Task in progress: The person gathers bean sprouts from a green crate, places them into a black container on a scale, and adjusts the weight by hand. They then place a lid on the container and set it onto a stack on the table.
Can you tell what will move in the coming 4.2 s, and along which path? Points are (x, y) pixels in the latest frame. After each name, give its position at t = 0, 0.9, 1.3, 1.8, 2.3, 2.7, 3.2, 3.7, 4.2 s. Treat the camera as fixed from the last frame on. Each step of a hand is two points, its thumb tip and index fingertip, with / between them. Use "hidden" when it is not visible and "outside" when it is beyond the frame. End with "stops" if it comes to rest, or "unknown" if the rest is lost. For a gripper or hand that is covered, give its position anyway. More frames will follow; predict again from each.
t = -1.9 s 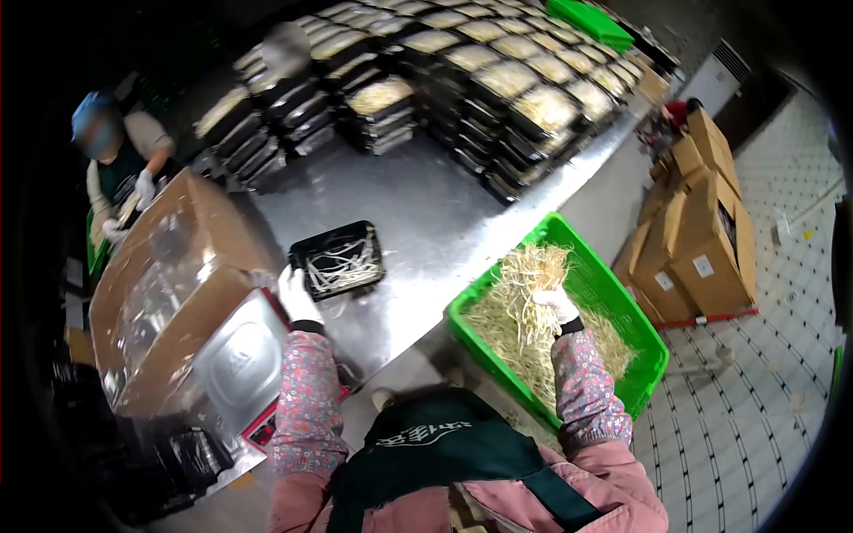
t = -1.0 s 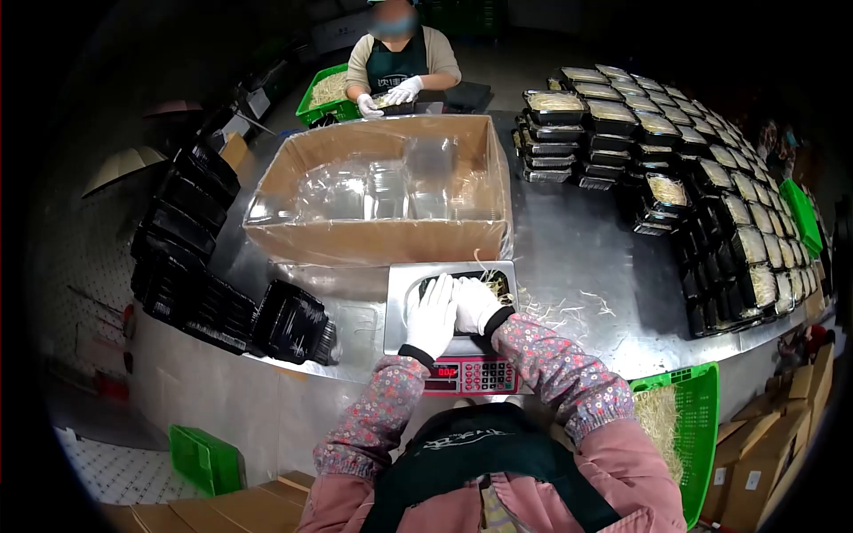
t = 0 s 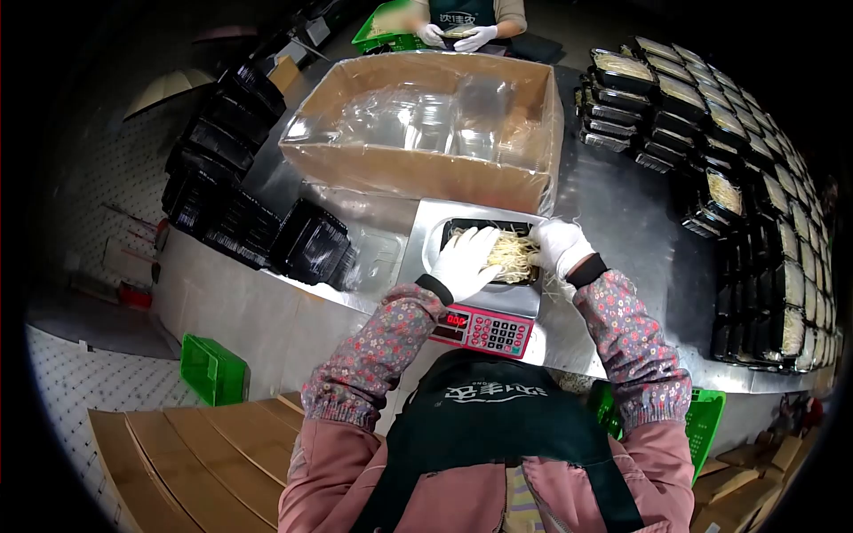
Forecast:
left hand: (496, 270)/(494, 232) (469, 281)/(453, 222) (499, 255)/(503, 225) (504, 259)/(521, 215) (657, 425)/(681, 404) (639, 457)/(652, 441) (640, 449)/(649, 438) (655, 440)/(684, 429) (647, 426)/(658, 417)
right hand: (533, 257)/(537, 244) (515, 246)/(513, 224) (488, 252)/(494, 247) (595, 351)/(612, 331) (635, 491)/(646, 490) (660, 445)/(671, 445) (653, 418)/(666, 422) (655, 428)/(661, 428) (643, 441)/(653, 428)

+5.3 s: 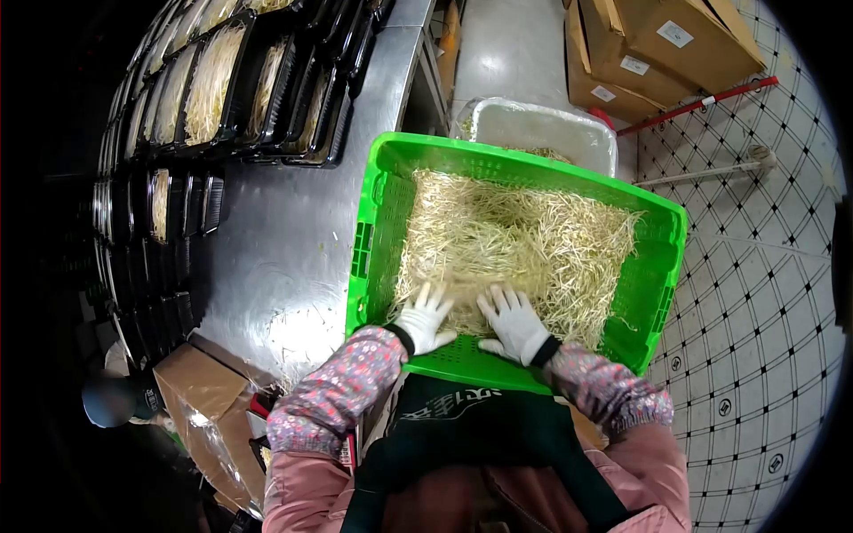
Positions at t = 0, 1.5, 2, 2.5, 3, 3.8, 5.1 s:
bunch of bean sprouts: hidden hidden hidden hidden (479, 281) (470, 256) (444, 277)
left hand: (450, 336)/(451, 297) (447, 313)/(444, 256) (418, 321)/(425, 306) (457, 312)/(454, 235) (466, 299)/(450, 280) (466, 281)/(461, 223) (403, 336)/(393, 313)
right hand: (483, 344)/(484, 296) (499, 299)/(487, 254) (547, 249)/(530, 220) (488, 310)/(470, 240) (512, 278)/(499, 259) (487, 284)/(474, 225) (460, 279)/(460, 242)

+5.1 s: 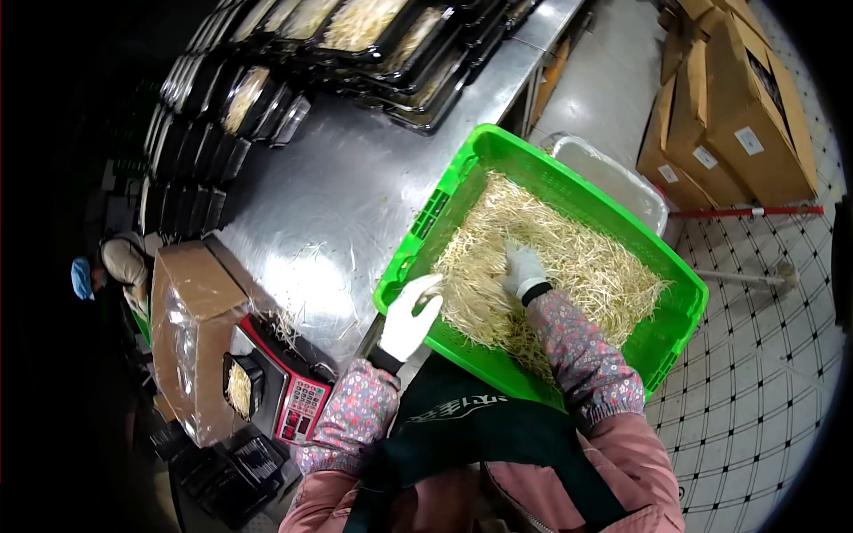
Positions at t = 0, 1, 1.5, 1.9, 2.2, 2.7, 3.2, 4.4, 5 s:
bunch of bean sprouts: (482, 273) (284, 288) (291, 301) (286, 306) (292, 305) (259, 338) stops
left hand: (439, 303)/(439, 279) (243, 454)/(233, 447) (248, 468)/(240, 460) (233, 443)/(225, 435) (228, 433)/(220, 425) (233, 403)/(218, 393) (236, 400)/(225, 391) (239, 392)/(221, 378) (233, 399)/(217, 388)
right hand: (497, 280)/(509, 248) (287, 308)/(275, 279) (296, 314)/(287, 285) (282, 311)/(285, 291) (290, 308)/(290, 288) (229, 337)/(226, 326) (244, 405)/(228, 387) (217, 366)/(221, 359) (235, 400)/(224, 378)

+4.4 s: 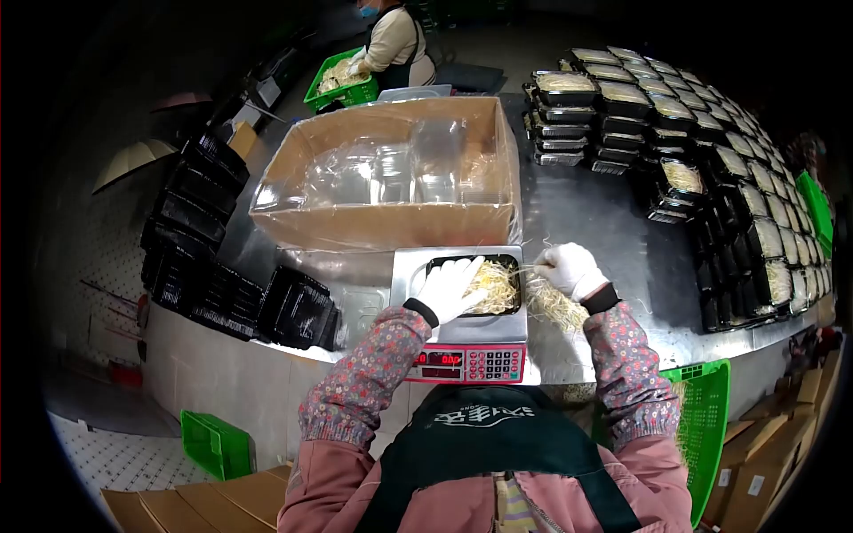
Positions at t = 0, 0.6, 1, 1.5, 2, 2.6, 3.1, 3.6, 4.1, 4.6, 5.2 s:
black plastic container: (475, 285) (475, 285) (475, 285) (469, 282) (471, 285) (435, 302) (469, 279) stops
clear plastic lid: hidden hidden hidden hidden hidden hidden hidden hidden (455, 164) (494, 161) (472, 275)
bunch of bean sprouts: (485, 286) (485, 286) (483, 286) (480, 285) (486, 282) (448, 293) (469, 271) (471, 283) stops
left hand: (481, 296)/(477, 260) (461, 289)/(459, 259) (461, 288)/(459, 265) (479, 278)/(481, 264) (482, 281)/(485, 267) (443, 295)/(448, 279) (423, 263)/(418, 244) (476, 289)/(471, 257) (457, 281)/(448, 256) (374, 270)/(372, 255) (414, 285)/(413, 265)
right hand: (537, 269)/(543, 269) (464, 293)/(474, 264) (464, 282)/(473, 262) (490, 261)/(493, 248) (497, 252)/(501, 253) (533, 244)/(531, 235) (475, 192)/(480, 182) (465, 201)/(479, 191) (481, 173)/(477, 165) (540, 166)/(533, 133) (530, 285)/(545, 240)

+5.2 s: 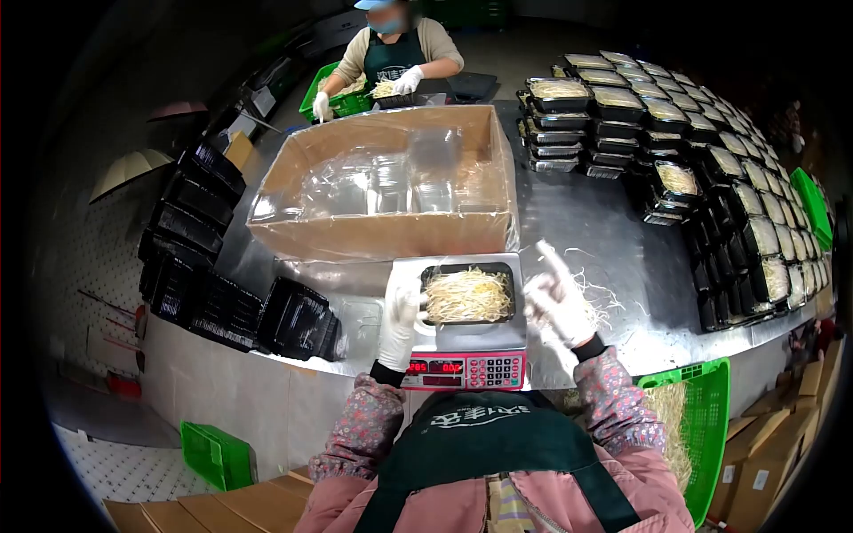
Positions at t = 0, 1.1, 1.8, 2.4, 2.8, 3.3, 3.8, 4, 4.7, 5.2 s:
black plastic container: (468, 293) (467, 299) (621, 235) (687, 170) stops
black plastic container: (293, 318) (293, 318) (293, 318) (293, 318) (293, 318) (292, 320) (400, 205) (604, 264) (630, 308) (632, 309)
clear plastic lid: (472, 284) (469, 296) (625, 232) (688, 167) stops
bunch of bean sprouts: (468, 296) (469, 299) (625, 234) (688, 168) stops
left hand: (414, 295)/(413, 276) (423, 318)/(422, 314) (549, 271)/(545, 257) (450, 312)/(444, 303) (320, 341)/(279, 332) (287, 339)/(284, 340) (407, 258)/(398, 245) (580, 299)/(590, 295) (622, 330)/(633, 306) (616, 309)/(598, 289)
right hand: (529, 293)/(543, 247) (501, 315)/(513, 314) (649, 225)/(652, 225) (697, 173)/(692, 181) (665, 275)/(656, 272) (581, 306)/(579, 303) (497, 387)/(499, 382) (548, 397)/(550, 393) (635, 436)/(670, 412) (629, 437)/(667, 414)

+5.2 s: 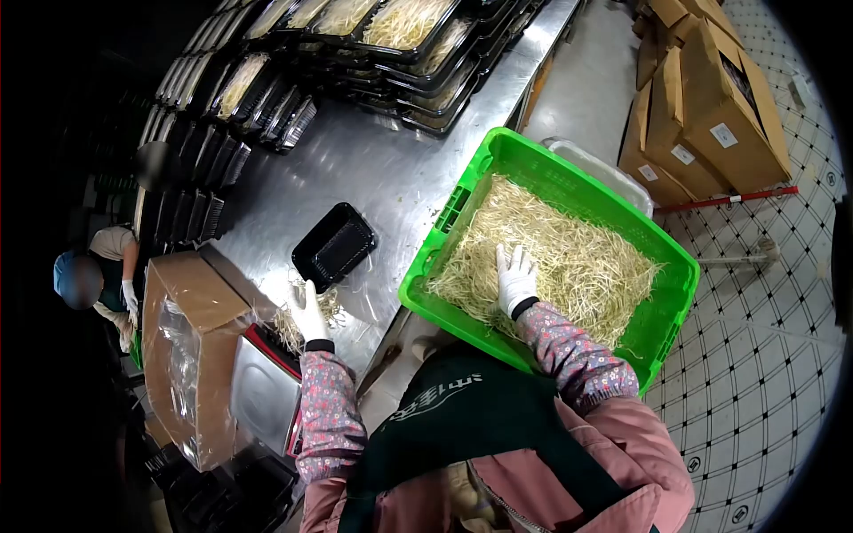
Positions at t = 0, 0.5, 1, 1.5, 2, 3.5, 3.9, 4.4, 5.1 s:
black plastic container: (335, 247) (332, 246) (214, 329) (246, 388) (234, 403) (229, 410) (238, 394) (232, 400) (235, 390)
bunch of bean sprouts: hidden (507, 262) (310, 290) (244, 392) (237, 399) (232, 408) (236, 399) (242, 388) (243, 380)
left hand: (309, 283)/(292, 281) (312, 273)/(310, 271) (226, 337)/(191, 326) (249, 408)/(236, 404) (244, 405)/(226, 395) (231, 423)/(205, 421) (250, 401)/(228, 389) (245, 399)/(226, 389) (254, 392)/(230, 378)
right hand: (493, 305)/(505, 244) (513, 292)/(529, 247) (335, 291)/(315, 266) (249, 397)/(237, 395) (235, 403)/(207, 389) (232, 394)/(215, 384) (245, 393)/(236, 380) (217, 371)/(213, 364) (306, 316)/(300, 281)

